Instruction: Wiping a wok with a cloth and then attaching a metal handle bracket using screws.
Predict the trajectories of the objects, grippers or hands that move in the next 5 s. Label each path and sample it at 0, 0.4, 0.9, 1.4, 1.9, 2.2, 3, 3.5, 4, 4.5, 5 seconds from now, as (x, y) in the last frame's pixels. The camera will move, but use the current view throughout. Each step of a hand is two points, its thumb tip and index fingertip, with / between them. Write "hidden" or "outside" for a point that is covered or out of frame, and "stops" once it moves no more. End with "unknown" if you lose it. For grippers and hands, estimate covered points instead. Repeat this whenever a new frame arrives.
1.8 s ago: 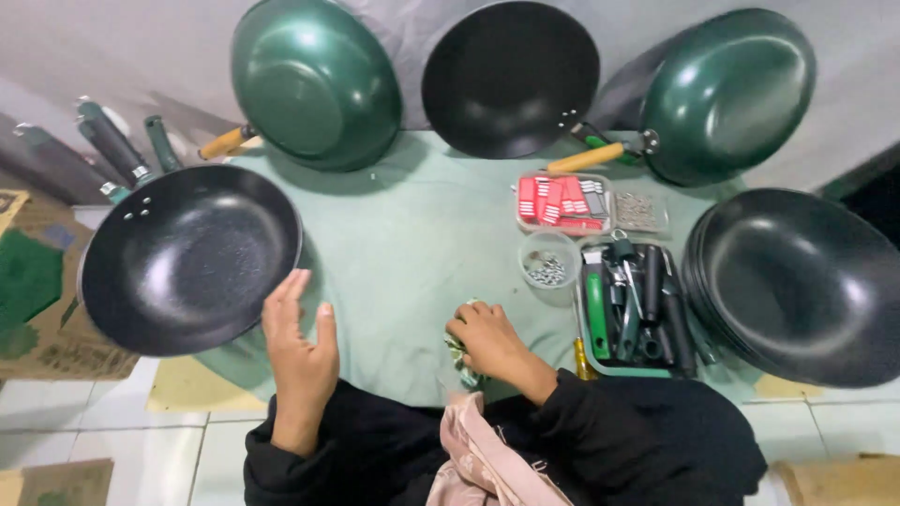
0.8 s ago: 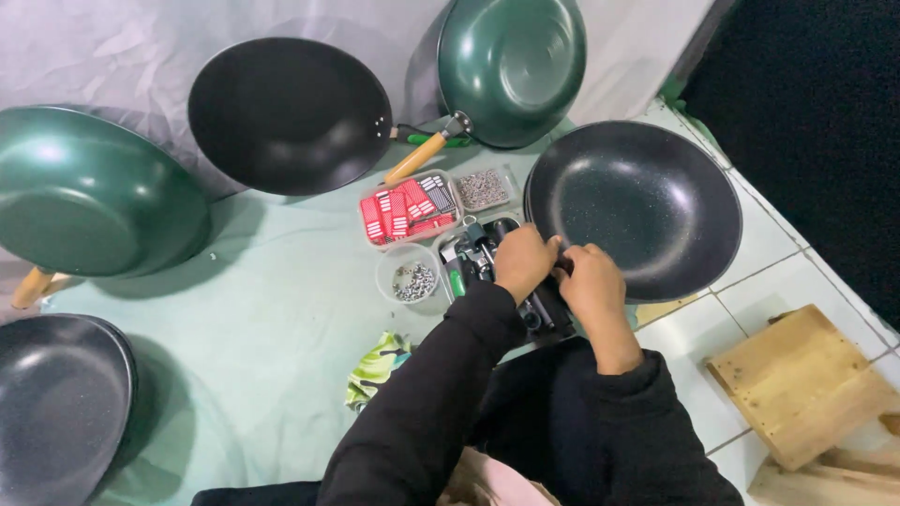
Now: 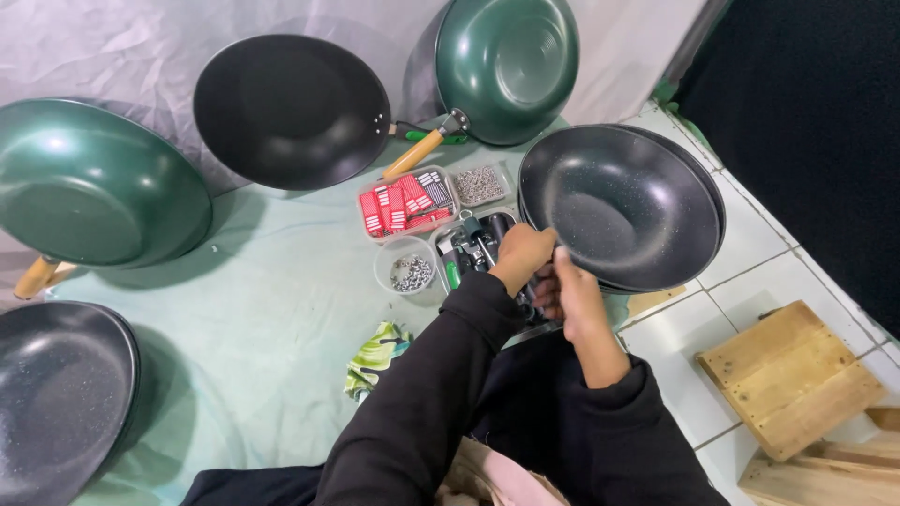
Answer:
green wok with black interior, no handle: (619, 207) (616, 208) (496, 179) (297, 286) (280, 308) (269, 313) stops
metal handle bracket: hidden hidden hidden hidden hidden hidden hidden hidden hidden (423, 255) (328, 299)
left hand: (548, 235)/(537, 247) (556, 250)/(553, 266) (470, 292)/(480, 313) (349, 362)/(369, 365) (349, 351)/(370, 347) (356, 325)/(385, 326) (420, 300)/(429, 300) (468, 266)/(475, 262) (458, 275)/(466, 271) (393, 315)/(405, 305) (331, 301)/(339, 298)
right hand: (564, 251)/(542, 274) (585, 258)/(577, 274) (527, 283)/(527, 306) (391, 304)/(402, 318) (373, 296)/(384, 312) (363, 318)/(375, 320) (467, 249)/(465, 247) (486, 256)/(486, 257) (473, 248)/(478, 249) (443, 240)/(441, 237) (333, 337)/(331, 324)

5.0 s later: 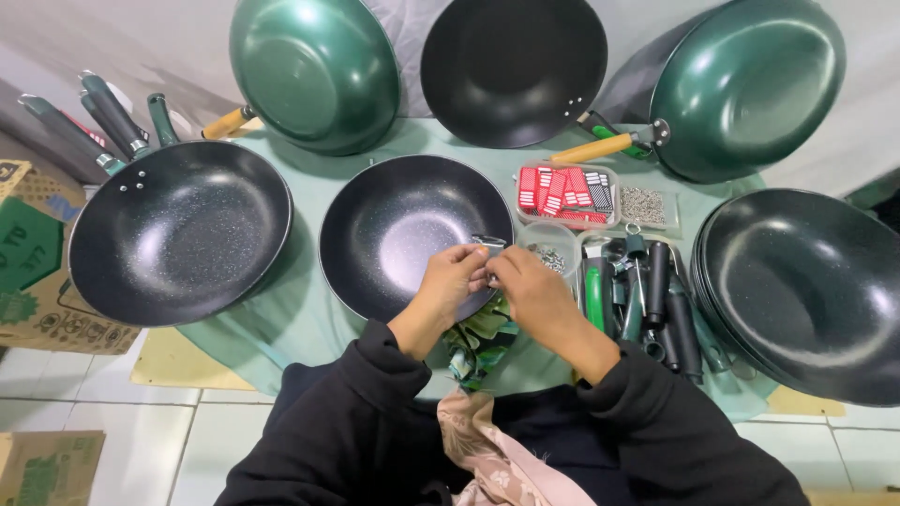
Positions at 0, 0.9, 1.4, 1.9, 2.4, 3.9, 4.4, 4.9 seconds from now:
metal handle bracket: (488, 246) (479, 235) (491, 267) (505, 251) (499, 257) (505, 255) (558, 241) (526, 260)
left hand: (485, 250)/(486, 250) (475, 250)/(477, 252) (486, 259)/(494, 257) (497, 266)/(489, 243) (495, 268)/(491, 239) (494, 262)/(488, 241) (500, 313)/(478, 296) (489, 268)/(484, 265)
right hand: (489, 280)/(490, 268) (479, 276)/(471, 267) (499, 256)/(489, 235) (522, 252)/(520, 247) (495, 266)/(497, 265) (521, 248)/(517, 247) (557, 225)/(559, 228) (521, 246)/(527, 251)

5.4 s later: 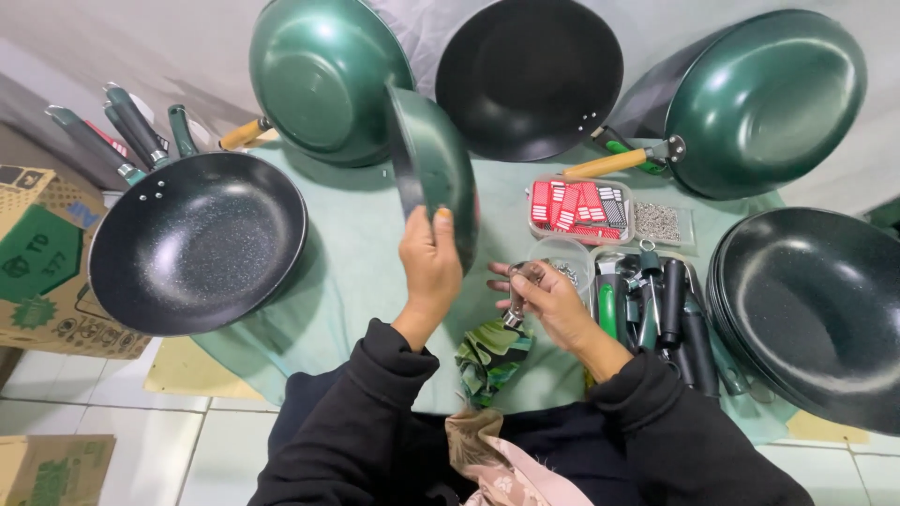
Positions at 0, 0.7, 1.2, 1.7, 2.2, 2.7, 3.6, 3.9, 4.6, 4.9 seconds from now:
green wok with black interior, no handle: (433, 176) (427, 226) (442, 236) (452, 230) (458, 231) (458, 231) (453, 223) (447, 224) stops
metal handle bracket: (520, 292) (546, 265) (559, 252) (561, 254) (489, 301) (487, 300) (489, 268) (547, 248) (469, 282) (468, 284)
left hand: (443, 212)/(454, 220) (444, 253)/(431, 249) (440, 264)/(454, 269) (447, 269)/(459, 278) (478, 281)/(471, 276) (479, 286)/(470, 284) (459, 272)/(459, 275) (451, 273)/(452, 273) (462, 279)/(465, 285) (462, 284)/(465, 282)
right hand: (516, 277)/(516, 279) (545, 249)/(548, 255) (562, 237)/(566, 242) (567, 237)/(573, 222) (486, 287)/(495, 247) (497, 290)/(509, 252) (481, 299)/(487, 280) (542, 257)/(550, 242) (472, 308)/(460, 297) (469, 312)/(462, 293)

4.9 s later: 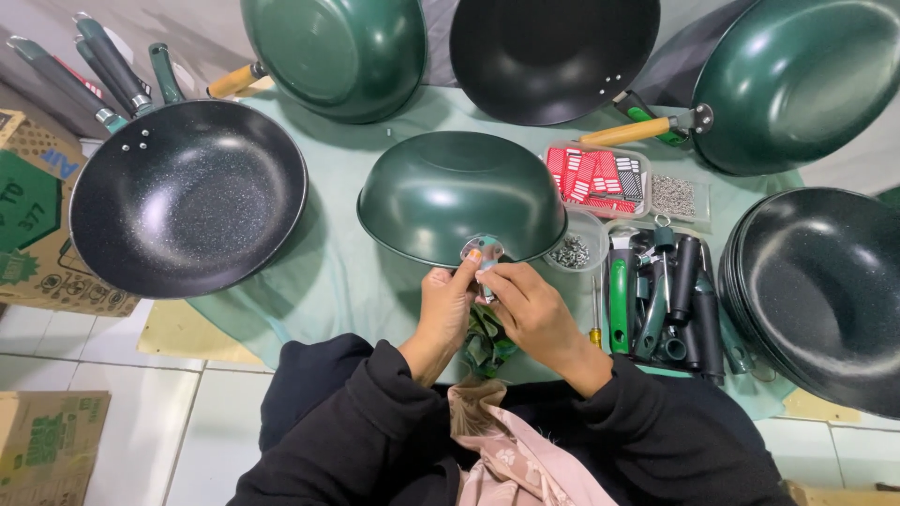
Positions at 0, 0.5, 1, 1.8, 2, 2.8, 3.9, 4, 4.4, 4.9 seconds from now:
metal handle bracket: (484, 259) (482, 260) (485, 256) (503, 241) (510, 235) (480, 261) (460, 247) stops
left hand: (475, 257)/(477, 255) (473, 258)/(474, 253) (477, 255)/(479, 255) (470, 255)/(477, 261) (471, 255)/(476, 260) (472, 261)/(469, 256) (458, 237)/(452, 240) stops
right hand: (487, 290)/(480, 270) (485, 291)/(480, 271) (489, 285)/(485, 271) (491, 272)/(500, 254) (499, 270)/(510, 251) (479, 288)/(475, 274) (617, 202)/(616, 197) (596, 220)/(596, 217) (563, 254)/(560, 249) (566, 242)/(565, 239)

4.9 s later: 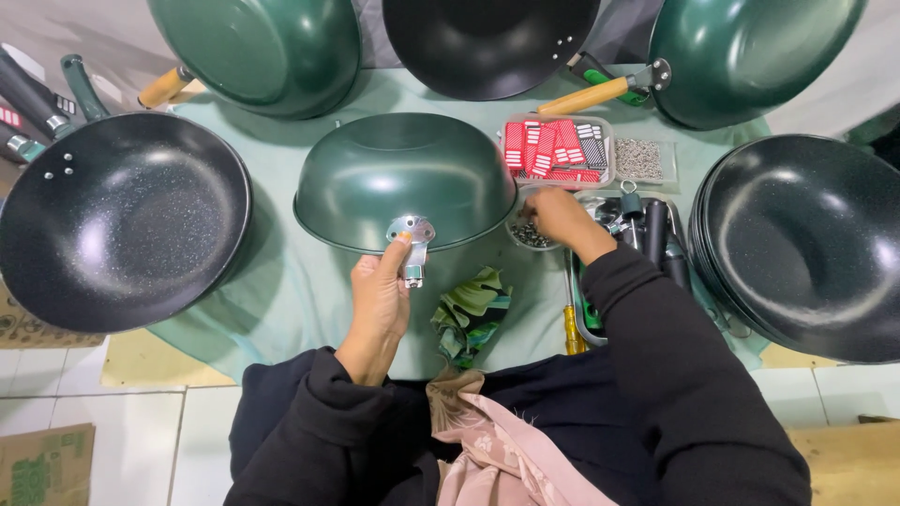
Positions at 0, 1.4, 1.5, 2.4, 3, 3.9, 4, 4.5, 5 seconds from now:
right hand: (532, 221)/(531, 218) (529, 230)/(531, 227) (526, 225)/(533, 223) (439, 291)/(436, 280) (434, 245)/(442, 227) (450, 247)/(446, 228) (455, 258)/(447, 231) (439, 246)/(443, 228) (430, 245)/(436, 236)

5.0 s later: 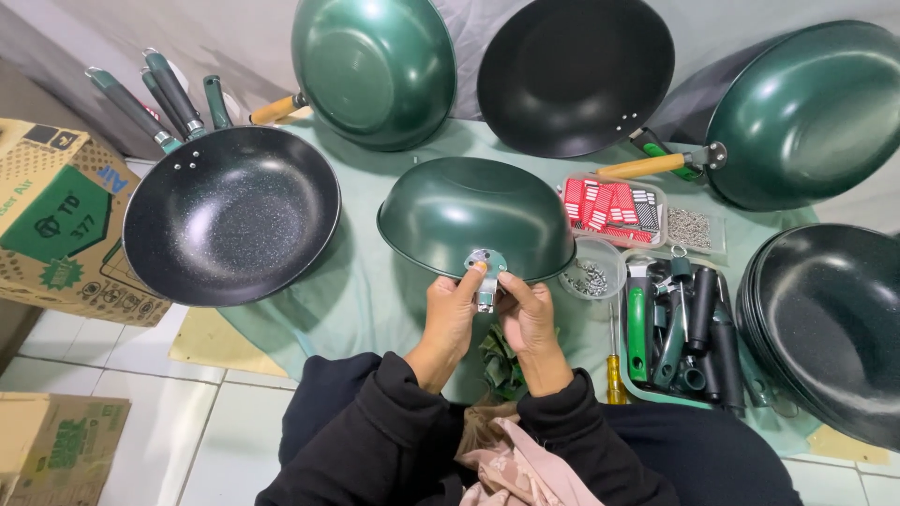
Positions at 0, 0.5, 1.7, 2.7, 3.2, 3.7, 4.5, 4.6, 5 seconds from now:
green wok with black interior, no handle: (475, 221) (476, 219) (484, 221) (487, 218) (492, 214) (492, 214) (480, 210) (478, 212) (474, 218)
metal handle bracket: (487, 273) (487, 272) (483, 281) (470, 282) (476, 278) (479, 278) (485, 268) stops
small metal fastener: hidden hidden hidden hidden hidden hidden (558, 226) (540, 237) (501, 266)
left hand: (482, 267)/(481, 270) (483, 269)/(481, 270) (481, 269)/(476, 274) (463, 273)/(467, 279) (469, 268)/(480, 271) (473, 269)/(483, 272) (477, 263)/(475, 265) (478, 262)/(476, 264) (476, 272)/(474, 270)
right hand: (499, 272)/(505, 264) (501, 269)/(506, 277) (601, 291)/(594, 281) (684, 236)/(682, 232) (616, 247)/(621, 248) (585, 257)/(588, 258) (573, 230)/(562, 219) (550, 245)/(541, 228) (506, 265)/(498, 261)

